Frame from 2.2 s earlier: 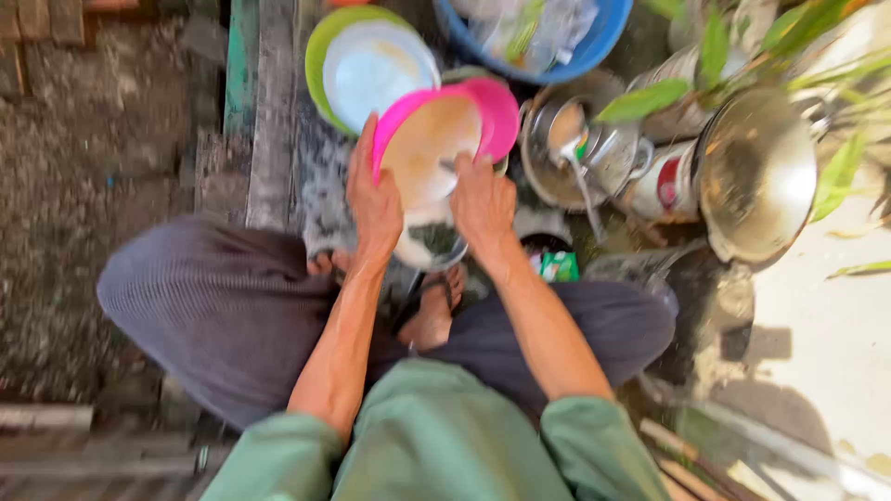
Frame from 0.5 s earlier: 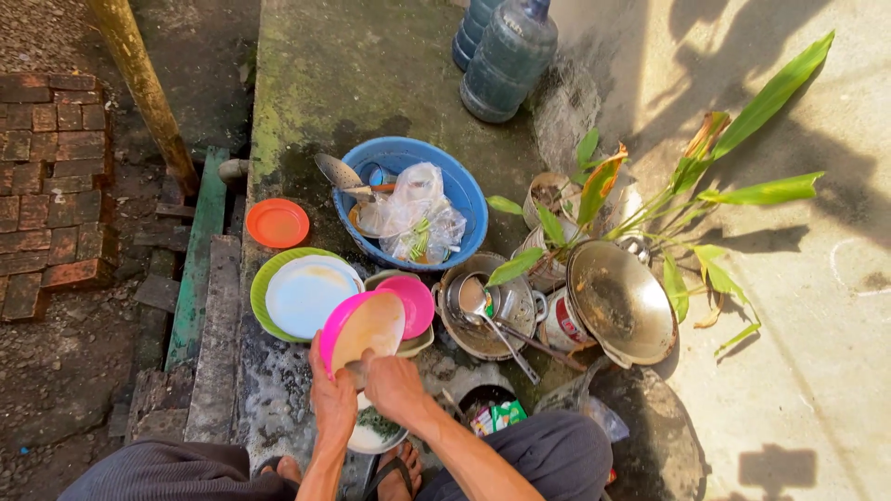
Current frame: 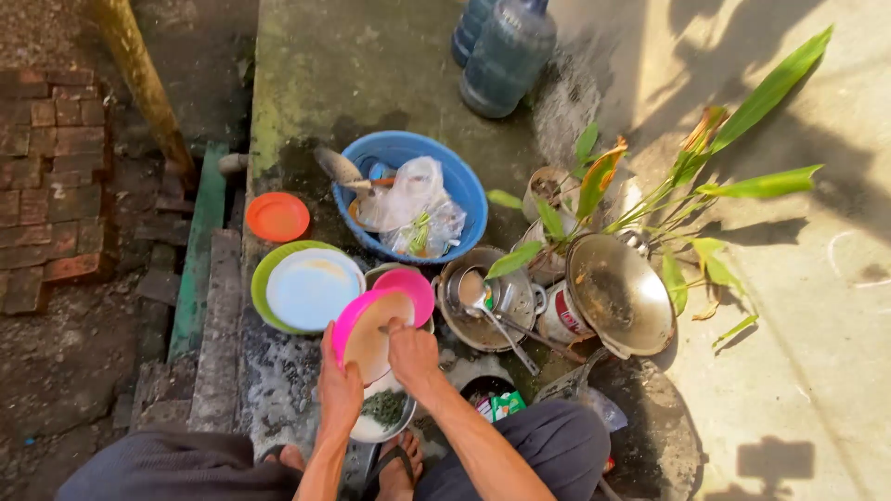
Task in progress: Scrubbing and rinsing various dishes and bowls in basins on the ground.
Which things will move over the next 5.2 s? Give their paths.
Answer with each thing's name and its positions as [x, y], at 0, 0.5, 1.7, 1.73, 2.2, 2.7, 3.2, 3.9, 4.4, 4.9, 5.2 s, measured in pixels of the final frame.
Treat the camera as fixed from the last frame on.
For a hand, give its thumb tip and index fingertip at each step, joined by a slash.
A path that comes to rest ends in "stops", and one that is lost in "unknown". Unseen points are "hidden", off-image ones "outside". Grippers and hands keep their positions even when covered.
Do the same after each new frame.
pink bowl with white interior: [373, 334] [383, 335] [384, 305] [384, 307] [375, 304] [382, 307] [388, 312] [371, 297] [377, 310] stops
small metal spoon: [387, 330] [402, 328] [396, 298] [393, 303] [367, 341] [392, 320] [388, 325] [398, 306] [382, 320] [364, 345] [367, 345]
left hand: [345, 368]/[325, 325] [356, 360]/[337, 317] [359, 342]/[340, 294] [358, 342]/[340, 293] [349, 341]/[332, 295] [349, 344]/[337, 294] [357, 346]/[343, 298] [375, 343]/[325, 302] [348, 344]/[328, 298] [348, 342]/[328, 301] [351, 340]/[335, 297]
right hand: [393, 348]/[392, 338] [412, 335]/[415, 331] [405, 307]/[406, 300] [403, 312]/[402, 307] [385, 340]/[383, 337] [401, 321]/[393, 314] [397, 334]/[394, 334] [402, 313]/[403, 315] [397, 315]/[397, 313] [375, 348]/[382, 347] [386, 352]/[391, 346]

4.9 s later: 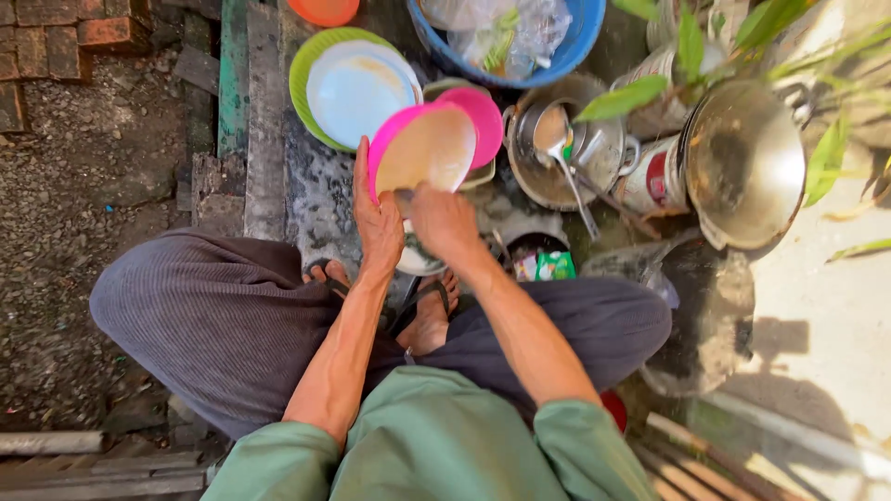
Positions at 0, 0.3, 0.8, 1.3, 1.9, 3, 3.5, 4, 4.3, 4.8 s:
pink bowl with white interior: [422, 154] [430, 155] [429, 159] [436, 166] [433, 164] [435, 187] [421, 138] [426, 159] [436, 158] [427, 159]
small metal spoon: [405, 198] [408, 198] [422, 200] [443, 170] [407, 201] [451, 183] [458, 154] [411, 193] [417, 185] [406, 193]
left hand: [387, 193]/[365, 139] [391, 192]/[374, 135] [391, 195]/[374, 136] [396, 176]/[380, 141] [375, 176]/[390, 166] [388, 198]/[388, 152] [420, 189]/[394, 160] [394, 189]/[374, 149] [399, 193]/[381, 143] [392, 183]/[376, 149]
right hand: [418, 203]/[425, 202] [430, 209]/[435, 203] [433, 207]/[439, 209] [452, 181]/[454, 172] [412, 209]/[417, 203] [466, 188]/[466, 180] [460, 161]/[463, 157] [431, 198]/[435, 197] [437, 193]/[430, 181] [421, 202]/[421, 195]

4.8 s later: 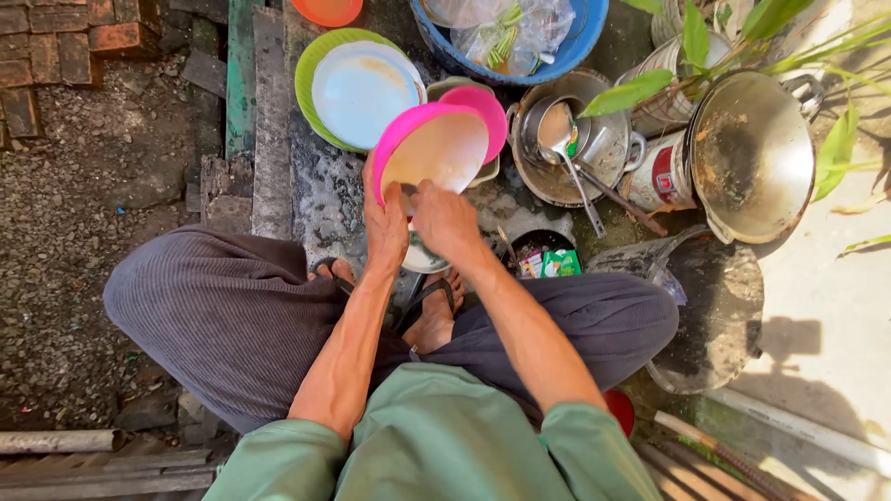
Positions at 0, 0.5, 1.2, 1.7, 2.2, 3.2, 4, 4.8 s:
pink bowl with white interior: [430, 157] [428, 154] [430, 156] [439, 151] [433, 148] [440, 165] [461, 191] [384, 136]
small metal spoon: [409, 191] [435, 175] [419, 194] [473, 156] [454, 170] [438, 197] hidden hidden
left hand: [396, 181]/[380, 147] [393, 182]/[374, 139] [393, 190]/[380, 142] [391, 186]/[379, 130] [400, 190]/[373, 142] [406, 204]/[394, 157] [433, 230]/[437, 208] [363, 181]/[336, 128]
right hand: [424, 200]/[424, 193] [449, 195]/[450, 192] [437, 203]/[439, 203] [480, 162]/[488, 161] [464, 178]/[472, 175] [449, 205]/[453, 207] [457, 147]/[461, 152] [455, 212]/[448, 193]

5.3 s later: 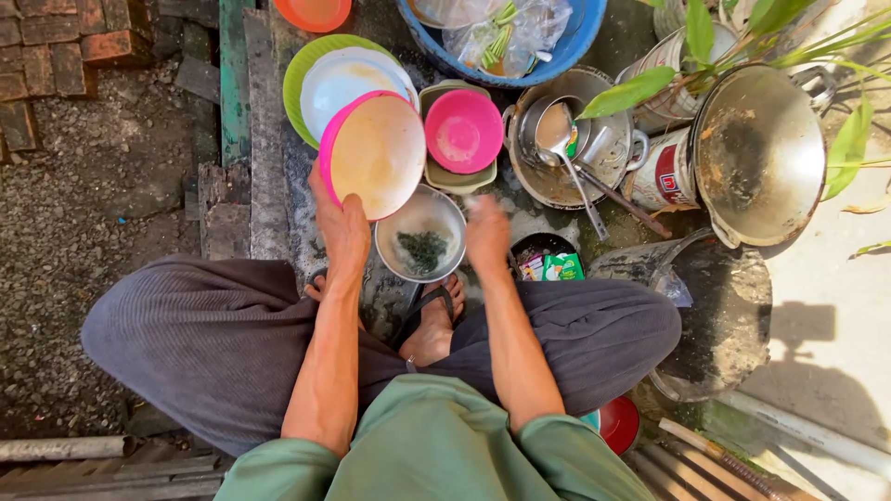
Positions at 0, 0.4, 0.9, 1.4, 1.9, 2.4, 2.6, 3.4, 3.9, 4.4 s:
pink bowl with white interior: [372, 154] [377, 170] [411, 193] [440, 206] [430, 203] [425, 198] [423, 189] [452, 215] [450, 207] [462, 211]
small metal spoon: [473, 206] [504, 216] stops
green scouring pad: [422, 249] [411, 250] [393, 231] [415, 182] [400, 241] [388, 248] [396, 240] [420, 200] [416, 213] [448, 190]
left hand: [349, 200]/[324, 153] [348, 182]/[321, 155] [367, 183]/[354, 157] [390, 198]/[391, 177] [381, 190]/[389, 172] [383, 191]/[392, 185] [387, 193]/[385, 171] [419, 223]/[419, 187] [424, 225]/[411, 177] [411, 205]/[419, 186]
right hand: [476, 214]/[471, 204] [402, 267]/[409, 222] [391, 242]/[376, 217] [420, 180]/[427, 155] [396, 230]/[394, 211] [391, 265]/[386, 233] [413, 252]/[404, 227] [424, 188]/[422, 174] [417, 211]/[414, 192] [449, 169]/[450, 160]

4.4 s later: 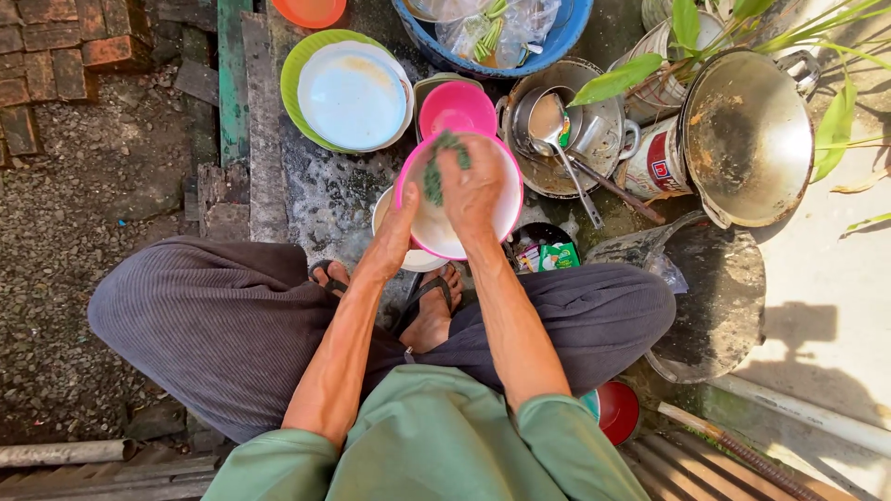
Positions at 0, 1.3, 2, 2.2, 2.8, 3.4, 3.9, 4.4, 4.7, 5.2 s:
pink bowl with white interior: [458, 195] [451, 201] [445, 201] [438, 196] [439, 193] [553, 155] [758, 281] [452, 156] [360, 132] [353, 141]
green scouring pad: [443, 163] [420, 173] [400, 151] [431, 136] [410, 215] [509, 174] [801, 305] [412, 182] [415, 222] [423, 229]
left hand: [407, 187]/[415, 172] [396, 188]/[410, 174] [387, 185]/[398, 166] [385, 182]/[393, 171] [419, 188]/[399, 158] [392, 165]/[387, 152] [402, 176]/[400, 162] [429, 186]/[421, 167] [325, 159]/[312, 135] [312, 151]/[295, 126]
right hand: [445, 152]/[445, 143] [417, 179]/[414, 166] [403, 166]/[412, 148] [439, 160]/[435, 145] [391, 220]/[406, 202] [491, 208]/[504, 182] [819, 290]/[811, 283] [420, 216]/[419, 196] [398, 228]/[419, 209] [413, 224]/[413, 211]

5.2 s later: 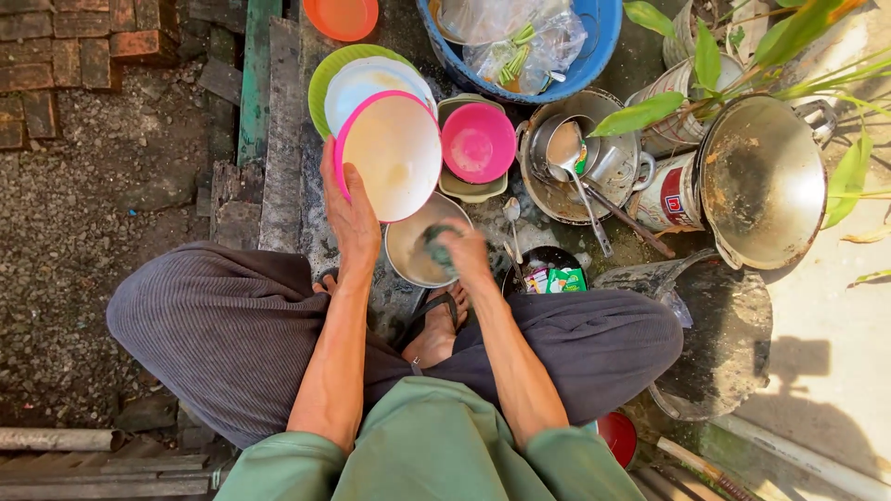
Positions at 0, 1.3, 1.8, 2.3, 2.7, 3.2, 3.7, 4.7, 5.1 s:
pink bowl with white interior: [387, 156] [461, 204] [453, 203] [446, 197] [453, 200] [455, 210] [482, 224] [486, 216] [475, 214]
green scouring pad: [441, 244] [424, 232] [454, 198] [467, 224] [422, 239] [426, 234] [492, 191] [465, 181] [482, 208]
left hand: [348, 164]/[331, 137] [426, 189]/[426, 167] [408, 183]/[414, 169] [401, 177]/[401, 150] [413, 181]/[417, 156] [419, 183]/[418, 171] [452, 225]/[439, 199] [443, 203]/[438, 181] [433, 193]/[431, 172]
right hand: [432, 238]/[433, 225] [420, 246]/[415, 197] [466, 210]/[454, 182] [464, 255]/[455, 238] [440, 245]/[419, 222] [430, 235]/[412, 205] [491, 197]/[503, 165] [459, 189]/[467, 167] [488, 212]/[492, 200]

